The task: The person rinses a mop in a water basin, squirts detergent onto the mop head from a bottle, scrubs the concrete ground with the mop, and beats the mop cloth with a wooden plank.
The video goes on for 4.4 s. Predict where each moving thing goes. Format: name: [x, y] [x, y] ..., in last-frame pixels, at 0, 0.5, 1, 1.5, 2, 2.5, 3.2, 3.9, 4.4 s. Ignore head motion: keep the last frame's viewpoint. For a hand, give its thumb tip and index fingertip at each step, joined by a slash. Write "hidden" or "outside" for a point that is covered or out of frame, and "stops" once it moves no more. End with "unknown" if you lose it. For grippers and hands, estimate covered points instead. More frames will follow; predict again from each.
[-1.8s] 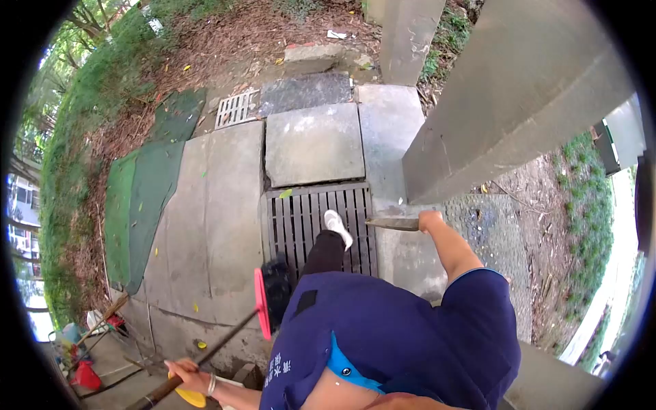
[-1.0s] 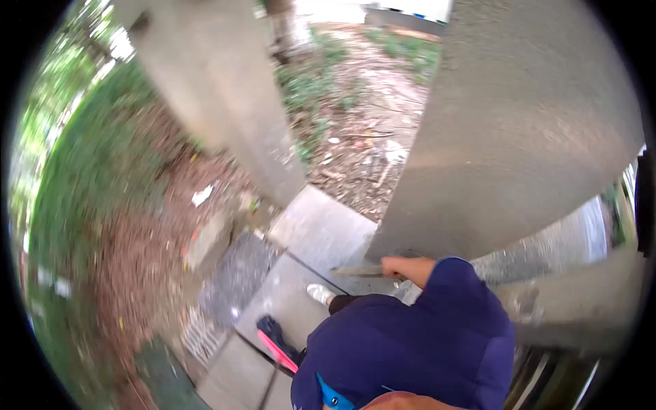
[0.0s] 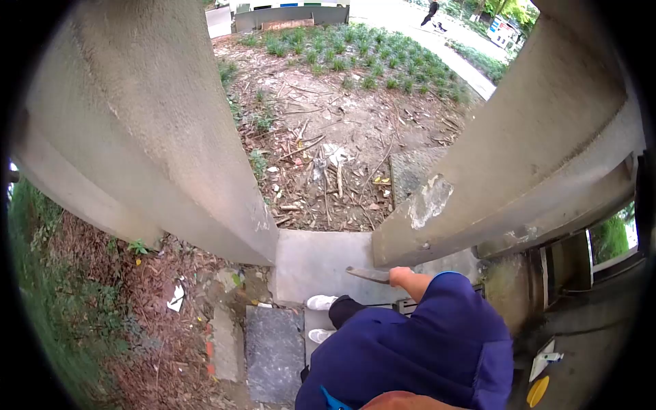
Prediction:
mop with pink head and blue cloth: [304, 374] [311, 382] [317, 388] outside outside [355, 385] [347, 361] [286, 361] [287, 365]
wooden plank: [370, 275] [306, 248] [277, 286] [261, 360] outside [265, 409] [354, 345] [328, 363] outside
left hand: [222, 377]/[226, 379] [227, 371]/[234, 373] outside outside outside [381, 367]/[379, 361] [357, 333]/[349, 334] [319, 367]/[315, 363] [313, 362]/[311, 356]
right hand: [394, 283]/[393, 279] [331, 240]/[330, 239] [298, 265]/[296, 263] [252, 334]/[247, 330] [227, 400]/[226, 400] [226, 409]/outside [303, 358]/[306, 362] [288, 372]/[287, 373] outside

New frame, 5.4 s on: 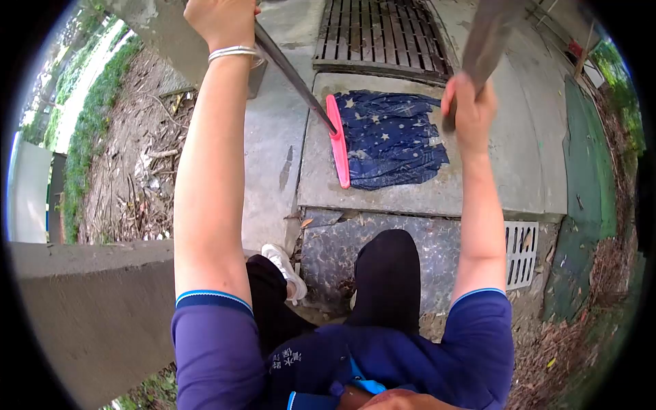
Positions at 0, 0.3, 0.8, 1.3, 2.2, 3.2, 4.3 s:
mop with pink head and blue cloth: [336, 136] [346, 133] [379, 143] [397, 137] [421, 149] [408, 158] [371, 139]
wooden plank: [485, 43] [391, 96] [517, 65] [423, 146] [486, 127] [560, 122] [497, 80]
right hand: [458, 75]/[457, 82] [400, 187]/[410, 177] [490, 95]/[496, 92] [428, 218]/[430, 216] [465, 196]/[466, 200] [524, 144]/[526, 150] [443, 131]/[451, 128]

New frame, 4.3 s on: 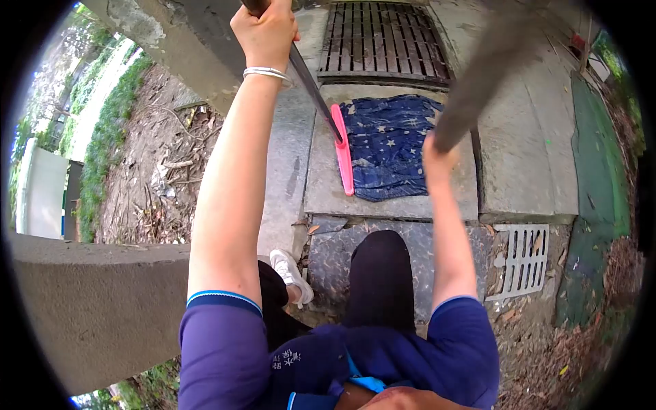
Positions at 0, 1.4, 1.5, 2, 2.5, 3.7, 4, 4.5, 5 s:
mop with pink head and blue cloth: [341, 143] [372, 136] [375, 135] [380, 140] [386, 146] [351, 149] [360, 146] [367, 145] [369, 133]
wooden plank: [482, 77] [510, 64] [515, 72] [468, 112] [442, 186] [378, 133] [499, 62] [397, 107] [408, 89]
left hand: outside/[281, 9] outside/[278, 12] outside/[283, 12] outside/[287, 16] outside/[291, 16] outside/[296, 11] outside/[300, 4] outside/[297, 10] outside/[286, 13]
right hand: [431, 133]/[439, 130] [478, 85]/[486, 81] [475, 95]/[484, 91] [456, 181]/[461, 179] [442, 256]/[447, 253] [391, 211]/[394, 208] [439, 96]/[449, 99] [409, 191]/[413, 185] [420, 169]/[426, 164]

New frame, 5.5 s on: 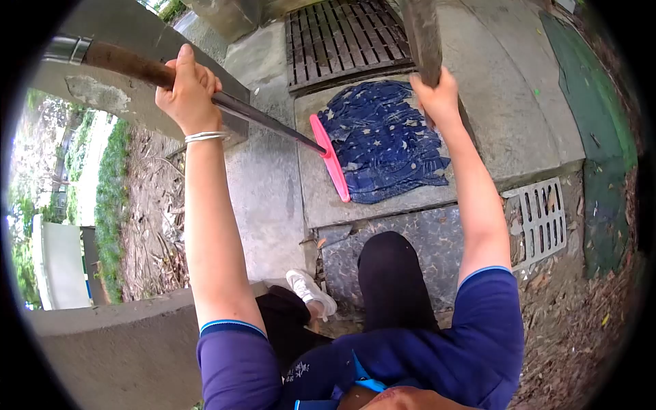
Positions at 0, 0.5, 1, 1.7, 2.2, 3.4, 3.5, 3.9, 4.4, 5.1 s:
mop with pink head and blue cloth: [327, 154] [335, 156] [339, 167] [328, 172] [333, 174] [375, 173] [374, 173] [354, 179] [293, 176] [293, 167]
wooden plank: [423, 39] [412, 124] [401, 90] [465, 70] [422, 83] [446, 181] [446, 175] [541, 105] [351, 138] [385, 58]
left hand: [189, 46]/[192, 73] [183, 56]/[187, 82] [210, 33]/[215, 59] [194, 48]/[196, 80] [193, 51]/[196, 83] [233, 26]/[232, 59] [225, 30]/[226, 62] [218, 33]/[221, 63] [215, 30]/[215, 54] [191, 45]/[196, 65]
right hand: [413, 80]/[419, 70] [428, 188]/[429, 186] [415, 173]/[422, 164] [429, 124]/[436, 119] [444, 173]/[450, 164] [461, 254]/[465, 249] [464, 248]/[467, 243] [489, 160]/[495, 163] [384, 211]/[388, 203] [389, 136]/[394, 130]

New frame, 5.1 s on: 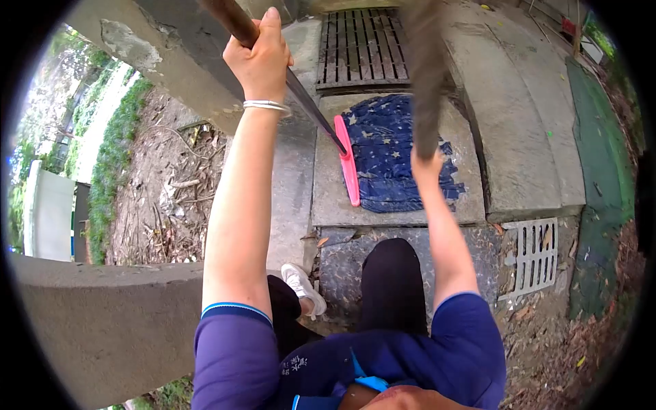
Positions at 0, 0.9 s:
mop with pink head and blue cloth: [345, 155] [372, 155]
wooden plank: [426, 77] [422, 164]
right hand: [416, 149]/[421, 144] [436, 224]/[440, 220]

